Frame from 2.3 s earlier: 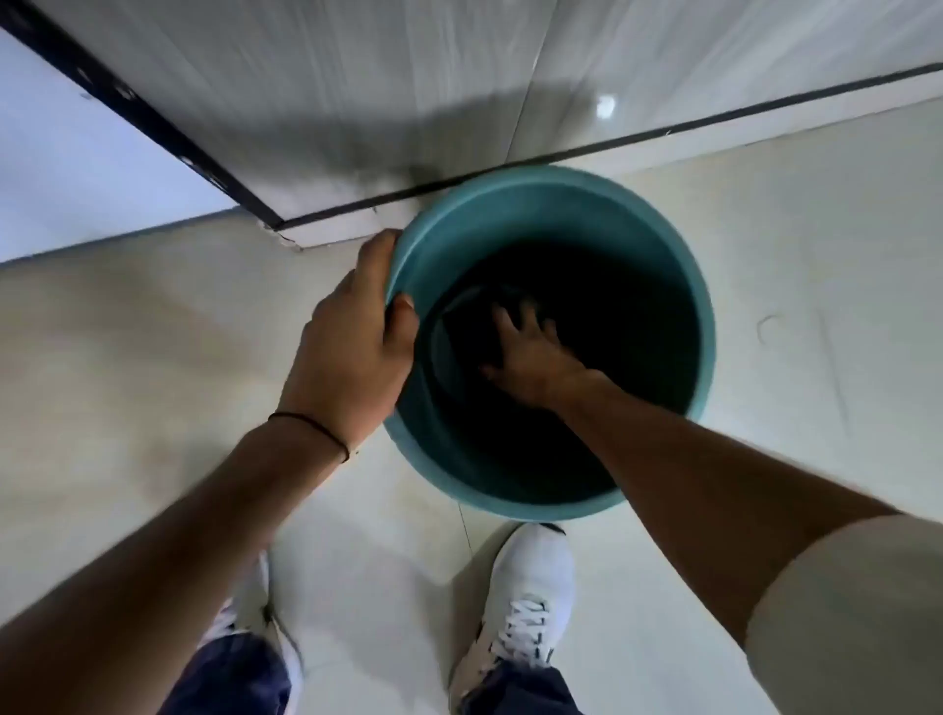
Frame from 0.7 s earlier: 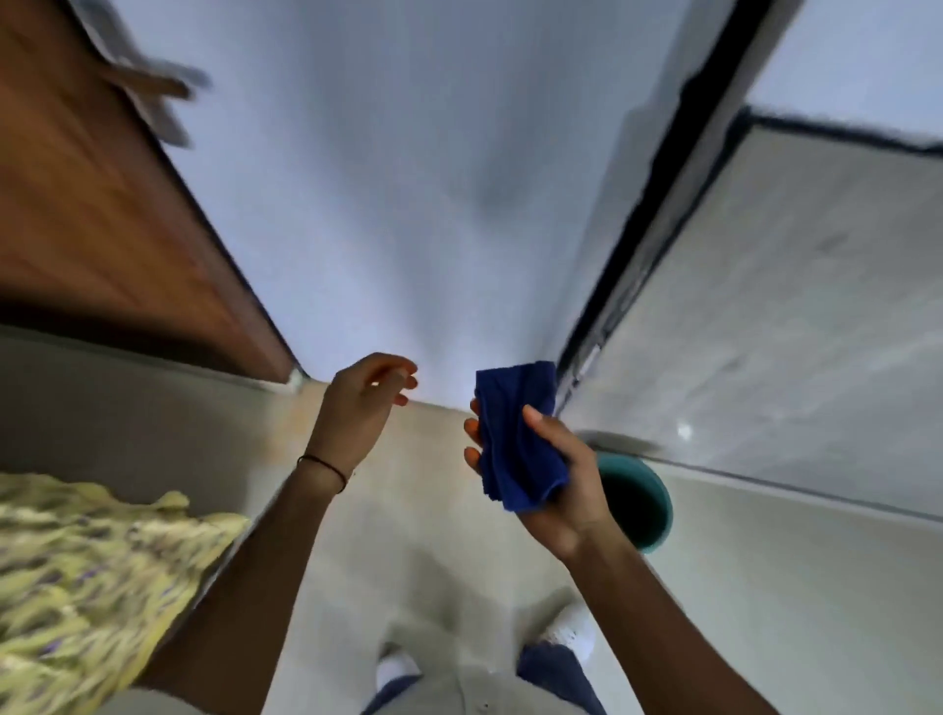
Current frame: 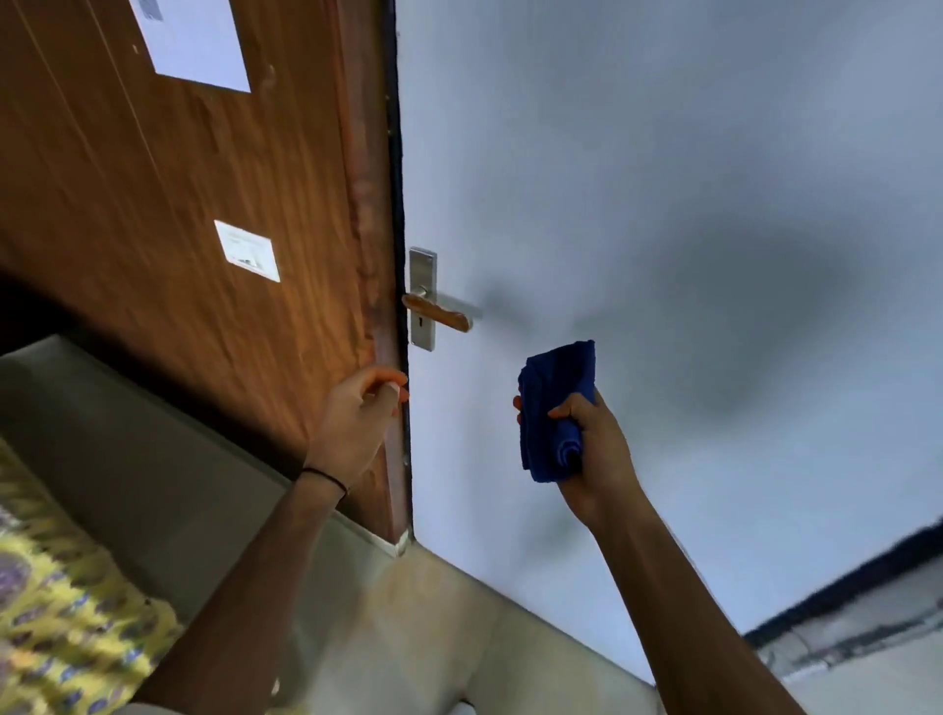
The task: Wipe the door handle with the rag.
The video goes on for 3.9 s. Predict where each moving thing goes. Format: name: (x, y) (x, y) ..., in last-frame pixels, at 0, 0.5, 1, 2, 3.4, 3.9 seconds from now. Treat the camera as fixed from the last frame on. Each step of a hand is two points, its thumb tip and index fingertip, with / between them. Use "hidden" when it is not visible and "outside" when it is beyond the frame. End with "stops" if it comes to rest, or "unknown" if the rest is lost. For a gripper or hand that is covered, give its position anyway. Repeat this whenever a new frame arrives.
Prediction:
dark blue rag: (556, 408) (480, 301) (441, 310) (414, 303) (423, 303) (432, 300)
left hand: (394, 379)/(406, 374) (366, 295)/(360, 284) (374, 268)/(338, 237) (373, 272)/(342, 241) stops
right hand: (551, 416)/(545, 373) (477, 305)/(482, 271) (450, 328)/(447, 294) (423, 316)/(410, 294) (431, 299)/(412, 283) (436, 288)/(428, 298)

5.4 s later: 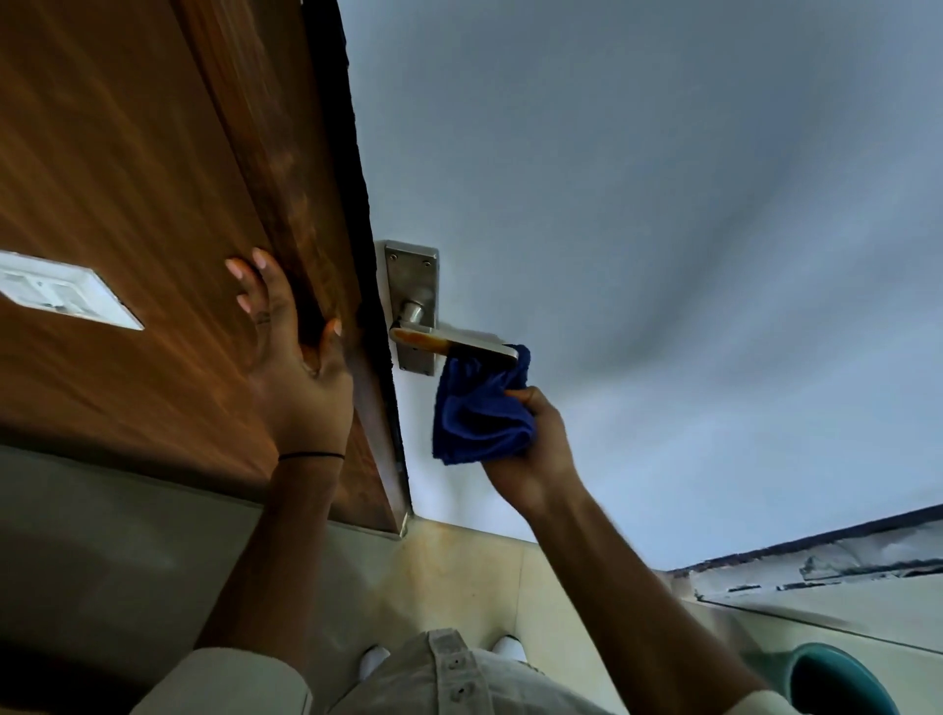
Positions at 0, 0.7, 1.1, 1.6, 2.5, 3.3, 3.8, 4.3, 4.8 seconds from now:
dark blue rag: (480, 405) (430, 406) (412, 393) (512, 401) (490, 359) (501, 491) (405, 468) (396, 381) (482, 371)
left hand: (339, 318)/(257, 266) (336, 319)/(253, 262) (335, 318)/(254, 263) (335, 317)/(260, 269) (336, 317)/(265, 272) (355, 386)/(296, 341) (397, 446)/(408, 429) (417, 392)/(392, 376) (504, 407)/(511, 359)
right hand: (499, 399)/(481, 384) (438, 395)/(420, 368) (421, 386)/(407, 352) (520, 403)/(500, 354) (529, 391)/(491, 328) (514, 478)/(507, 467) (507, 425)/(510, 410) (495, 332)/(478, 360) (513, 333)/(485, 357)

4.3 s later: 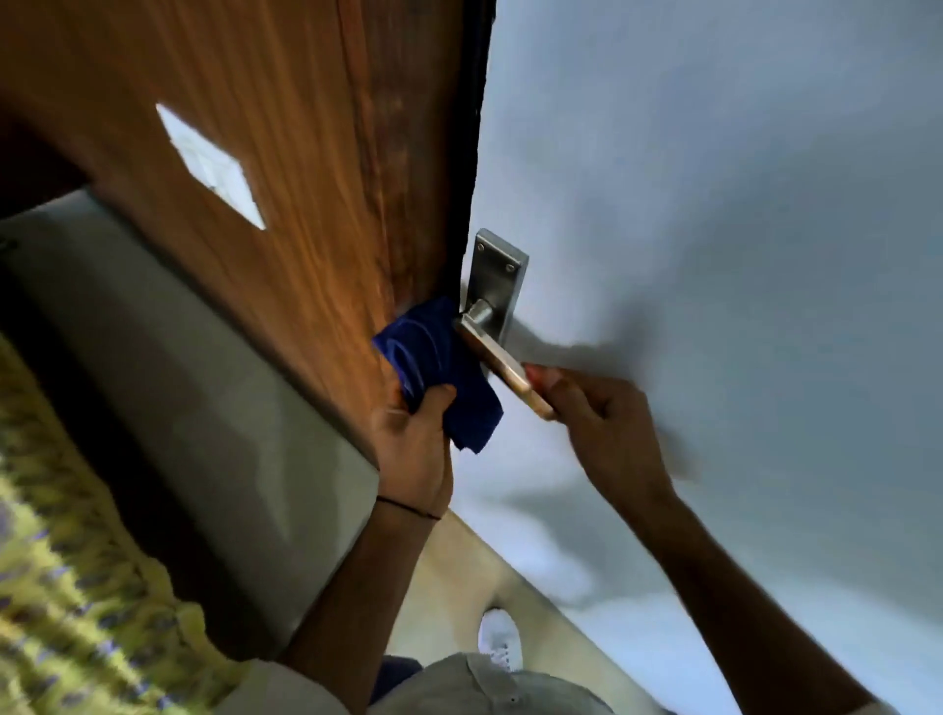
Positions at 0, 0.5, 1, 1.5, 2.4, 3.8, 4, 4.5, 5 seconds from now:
dark blue rag: (439, 369) (522, 400) (550, 417) (567, 423) (483, 318) (538, 383) (502, 341) (559, 449) (556, 420)
left hand: (453, 389)/(439, 361) (532, 447)/(558, 402) (558, 467)/(577, 432) (587, 471)/(587, 450) (471, 363)/(475, 313) (562, 436)/(537, 367) (519, 382)/(477, 315) (556, 463)/(562, 425) (551, 443)/(563, 384)
right hand: (550, 365)/(526, 387) (574, 375)/(530, 387) (581, 374)/(537, 394) (576, 368)/(543, 401) (575, 361)/(541, 393) (580, 360)/(554, 406) (585, 350)/(563, 412) (600, 352)/(528, 369) (588, 355)/(523, 379)

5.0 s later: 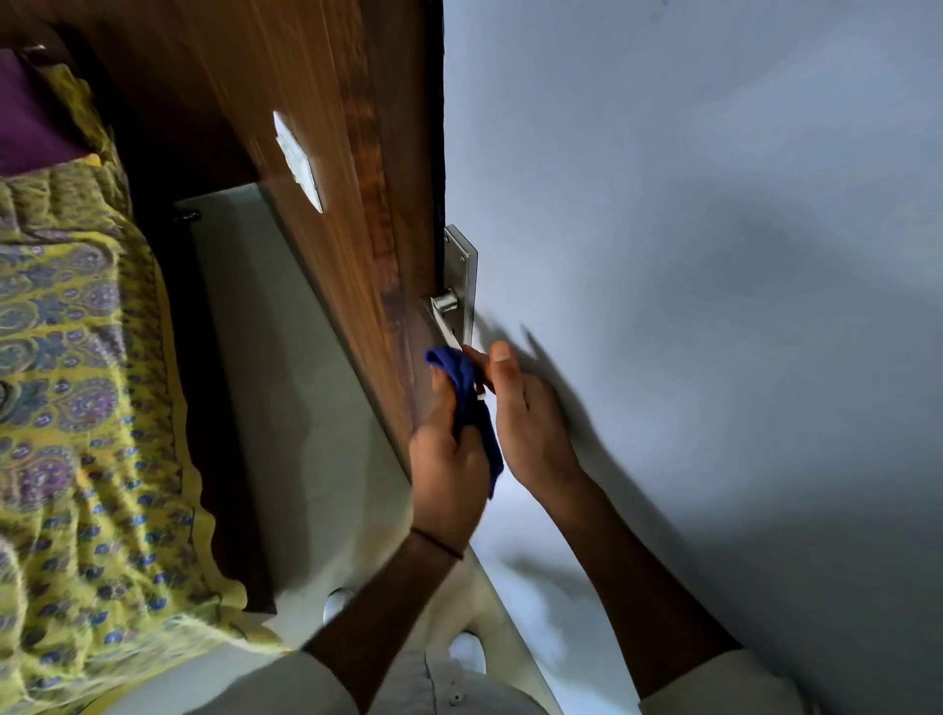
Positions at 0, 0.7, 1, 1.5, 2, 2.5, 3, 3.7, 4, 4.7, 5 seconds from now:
dark blue rag: (467, 400) (448, 318) (434, 307) (367, 401) (431, 450) (428, 340) (474, 368) (456, 410) (430, 370) (420, 317) (452, 373)
left hand: (460, 420)/(479, 368) (426, 363)/(446, 314) (410, 323)/(438, 292) (364, 400)/(381, 359) (365, 330)/(397, 338) (436, 295)/(441, 295) (434, 293)/(439, 288) (436, 296)/(439, 290) (435, 296)/(438, 292) (425, 293)/(438, 288) (429, 291)/(435, 291)
right hand: (496, 342)/(457, 361) (501, 355)/(466, 364) (502, 351)/(460, 350) (465, 428)/(452, 406) (435, 457)/(437, 430) (438, 375)/(459, 323) (473, 364)/(463, 367) (449, 413)/(456, 381) (426, 382)/(424, 352) (435, 344)/(437, 295) (477, 425)/(475, 352)

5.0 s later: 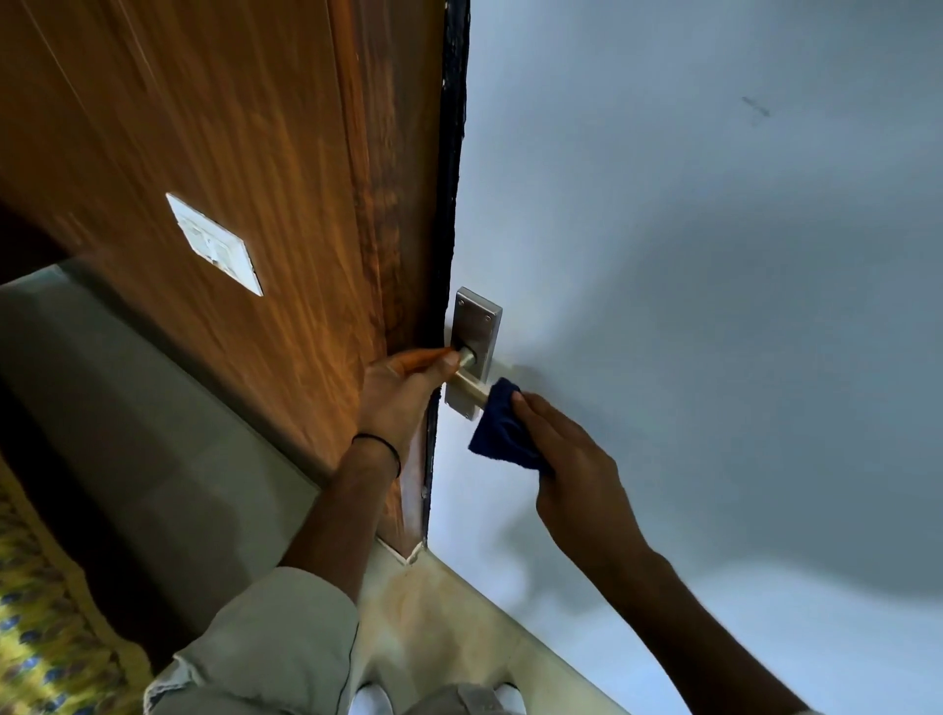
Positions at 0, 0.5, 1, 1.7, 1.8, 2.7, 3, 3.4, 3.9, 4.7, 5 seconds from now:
dark blue rag: (507, 427) (508, 427) (573, 456) (432, 435) (441, 392) (471, 425) (466, 416) (500, 427) (506, 431) (492, 507) (509, 600)
left hand: (456, 355)/(456, 353) (455, 355)/(457, 352) (460, 352)/(461, 354) (410, 416)/(420, 411) (425, 373)/(429, 366) (448, 415)/(458, 428) (458, 395)/(464, 385) (499, 412)/(510, 434) (506, 426)/(490, 414) (479, 494)/(488, 462) (493, 545)/(518, 540)
right hand: (548, 468)/(525, 401) (551, 464)/(520, 401) (595, 476)/(560, 447) (557, 447)/(558, 417) (543, 424)/(529, 409) (539, 411)/(527, 428) (540, 409)/(544, 438) (554, 388)/(553, 434) (568, 391)/(538, 416) (582, 423)/(552, 429) (563, 583)/(524, 589)

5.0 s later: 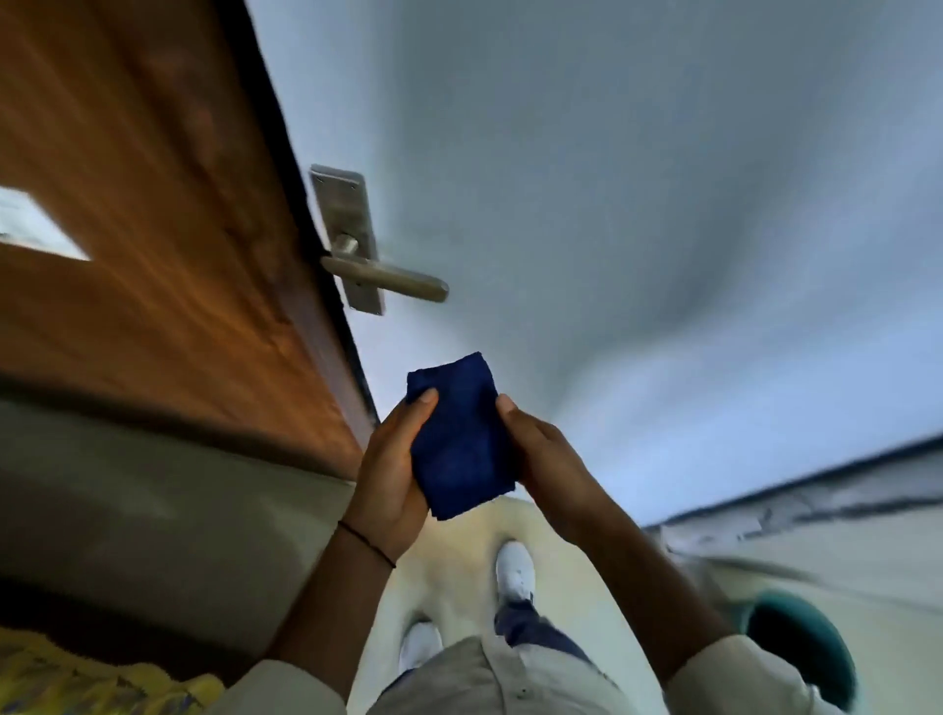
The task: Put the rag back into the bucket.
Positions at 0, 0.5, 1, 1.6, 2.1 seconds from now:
dark blue rag: (461, 435) (644, 609) outside outside (803, 653)
left hand: (431, 394)/(453, 388) (618, 553)/(628, 545) outside (863, 687)/(864, 675) (789, 633)/(790, 615)
right hand: (499, 400)/(473, 424) (663, 619)/(665, 595) outside outside (821, 696)/(826, 685)

